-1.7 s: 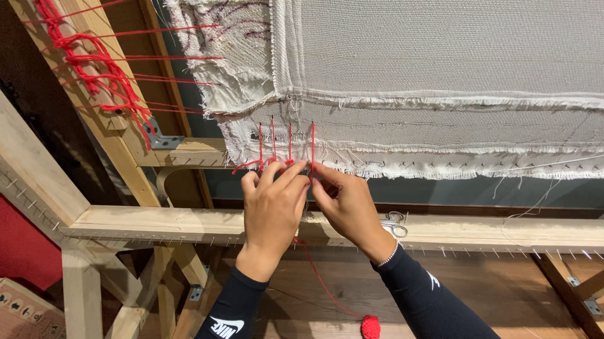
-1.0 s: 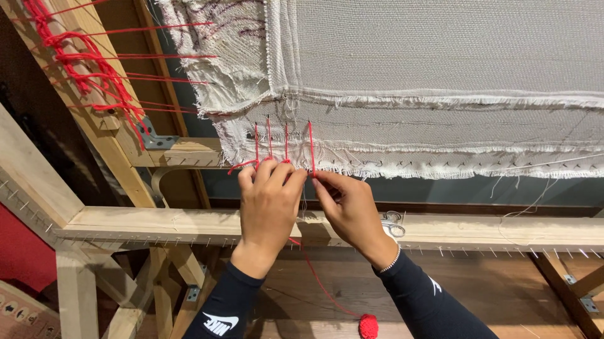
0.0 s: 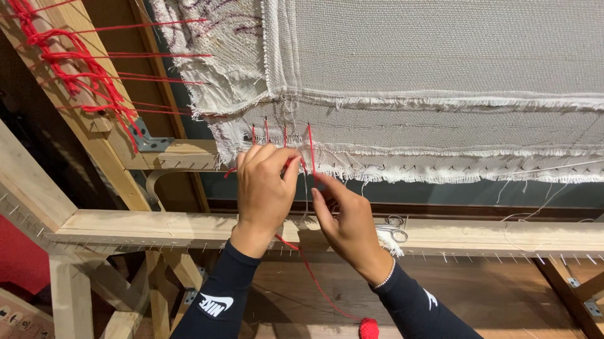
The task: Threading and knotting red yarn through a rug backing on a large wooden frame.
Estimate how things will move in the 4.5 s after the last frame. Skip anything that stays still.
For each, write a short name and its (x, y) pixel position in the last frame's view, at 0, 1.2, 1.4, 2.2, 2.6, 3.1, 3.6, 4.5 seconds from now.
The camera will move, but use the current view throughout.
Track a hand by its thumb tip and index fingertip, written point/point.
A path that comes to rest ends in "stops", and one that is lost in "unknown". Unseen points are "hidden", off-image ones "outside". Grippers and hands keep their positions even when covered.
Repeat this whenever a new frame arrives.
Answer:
red yarn strand: (313, 162) (312, 157) (311, 156) (312, 161) (303, 164) (307, 165) (302, 167) (299, 164)
left hand: (299, 158)/(297, 157) (307, 181)/(309, 167) (303, 171)/(304, 166) (298, 161)/(293, 157) (297, 161)/(293, 157) (295, 159)/(292, 157) (294, 160)/(291, 157) (286, 161)/(291, 156)
right hand: (314, 194)/(314, 175) (317, 200)/(317, 169) (317, 198)/(317, 170) (318, 196)/(317, 172) (305, 202)/(304, 187) (327, 222)/(313, 193) (318, 220)/(305, 198) (309, 220)/(300, 197)

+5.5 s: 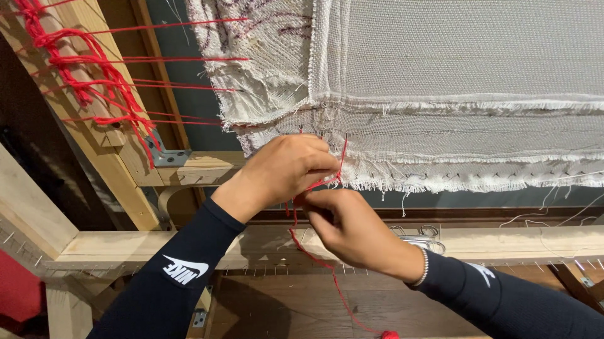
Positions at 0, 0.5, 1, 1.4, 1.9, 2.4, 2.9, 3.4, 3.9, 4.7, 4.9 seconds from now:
red yarn strand: (339, 175) (320, 176) (335, 168) (341, 160) (346, 156) (345, 173) (344, 169) (341, 181) (345, 175) (341, 168) (341, 168)
left hand: (328, 177)/(334, 168) (316, 176)/(329, 167) (318, 174)/(321, 173) (325, 176)/(324, 180) (329, 189)/(323, 190) (328, 190)/(322, 190) (328, 188)/(319, 189) (328, 187)/(319, 189) (326, 184)/(320, 186) stops
right hand: (311, 215)/(305, 211) (322, 183)/(305, 186) (345, 153)/(331, 154) (360, 143)/(341, 138) (367, 144)/(349, 140) (373, 186)/(361, 176) (373, 228)/(355, 192) (348, 230)/(339, 211) (363, 194)/(368, 190) (340, 193)/(346, 210) (342, 191)/(339, 217)

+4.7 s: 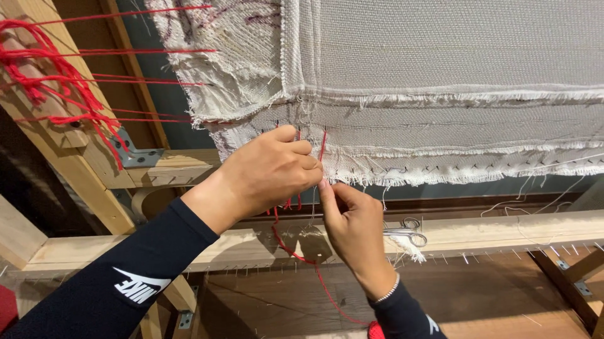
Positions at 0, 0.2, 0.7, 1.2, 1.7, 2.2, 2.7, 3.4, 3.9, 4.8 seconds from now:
red yarn strand: (322, 160) (322, 160) (323, 167) (320, 170) (319, 168) (318, 163) (316, 160) (305, 160) (304, 158) (318, 162)
left hand: (304, 178)/(296, 181) (302, 180)/(296, 183) (301, 181)/(312, 175) (302, 178)/(300, 178) (296, 177)/(302, 170) (298, 171)/(295, 168) (299, 176)/(298, 170) (299, 174)/(290, 174) (300, 176)/(295, 171) (298, 182)/(299, 185)
right hand: (322, 186)/(328, 203) (324, 183)/(322, 210) (326, 187)/(320, 211) (317, 183)/(312, 205) (316, 175)/(314, 191) (312, 166)/(312, 168) (313, 155)/(315, 168) (304, 150)/(312, 169) (300, 173)/(317, 175) (327, 161)/(340, 164)

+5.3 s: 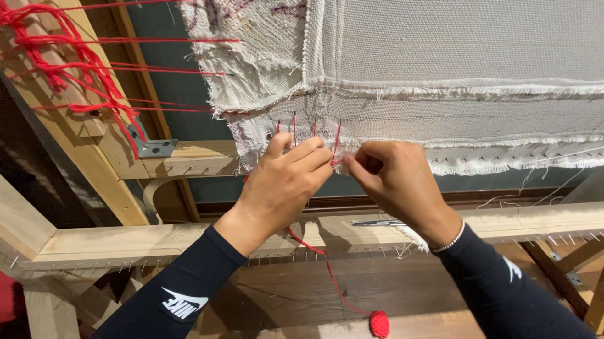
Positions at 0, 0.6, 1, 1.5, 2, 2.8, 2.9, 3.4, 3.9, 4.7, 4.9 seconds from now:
left hand: (318, 173)/(324, 171) (325, 182)/(320, 180) (322, 183)/(323, 170) (314, 179)/(330, 164) (313, 176)/(330, 164) (313, 175)/(330, 165) (315, 175)/(330, 168) (316, 173)/(324, 166) (318, 172)/(319, 166) (325, 161)/(319, 156) (311, 158)/(304, 149)
right hand: (346, 160)/(360, 168) (344, 155)/(359, 165) (343, 155)/(360, 166) (343, 155)/(360, 165) (344, 155)/(361, 162) (337, 175)/(337, 202) (335, 175)/(335, 200) (331, 174)/(332, 196) (330, 170)/(333, 185) (328, 174)/(330, 194) (328, 174)/(331, 193)

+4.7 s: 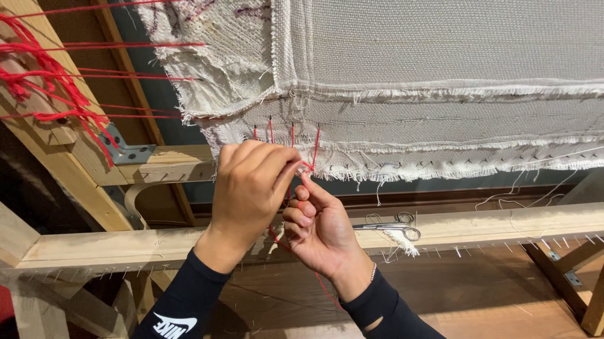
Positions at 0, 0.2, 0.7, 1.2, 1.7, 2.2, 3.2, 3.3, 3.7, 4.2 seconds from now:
red yarn strand: (312, 165) (313, 167) (315, 168) (311, 170) (313, 166) (315, 165) (317, 156) (315, 151) (302, 147) (296, 159)
left hand: (300, 164)/(294, 158) (283, 160)/(277, 152) (286, 194)/(280, 187) (294, 186)/(297, 171) (298, 178)/(305, 169) (302, 181)/(307, 171) (311, 162)/(304, 158) (309, 160)/(299, 155) (306, 158)/(296, 156) (300, 165)/(289, 163)
right hand: (310, 176)/(309, 197) (310, 176)/(310, 196) (311, 172)/(313, 191) (307, 178)/(313, 196) (309, 177)/(315, 193) (309, 177)/(314, 193) (335, 164)/(335, 150) (331, 152)/(329, 137) (317, 155)/(313, 141) (311, 162)/(323, 147)

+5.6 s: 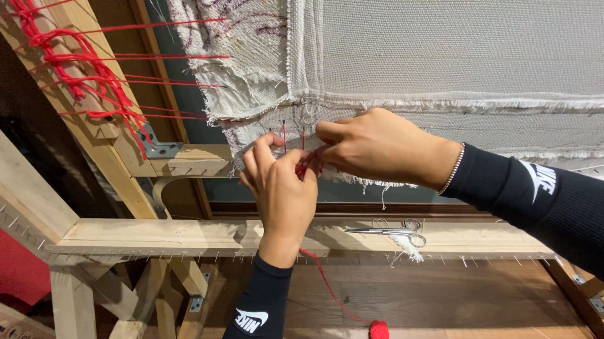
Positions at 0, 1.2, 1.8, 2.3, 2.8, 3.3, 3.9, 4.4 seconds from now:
red yarn strand: (308, 162) (322, 158) (326, 159) (326, 162) (325, 164) (326, 165) (325, 160) (326, 158)
left hand: (312, 167)/(305, 160) (319, 162)/(313, 158) (320, 163)/(314, 157) (320, 163)/(314, 156) (319, 164)/(314, 158) stops
right hand: (325, 170)/(323, 158) (344, 168)/(332, 161) (344, 177)/(347, 161) (335, 182)/(337, 165) (345, 183)/(349, 172) (336, 183)/(345, 171) (334, 178)/(328, 160) (343, 187)/(322, 160)

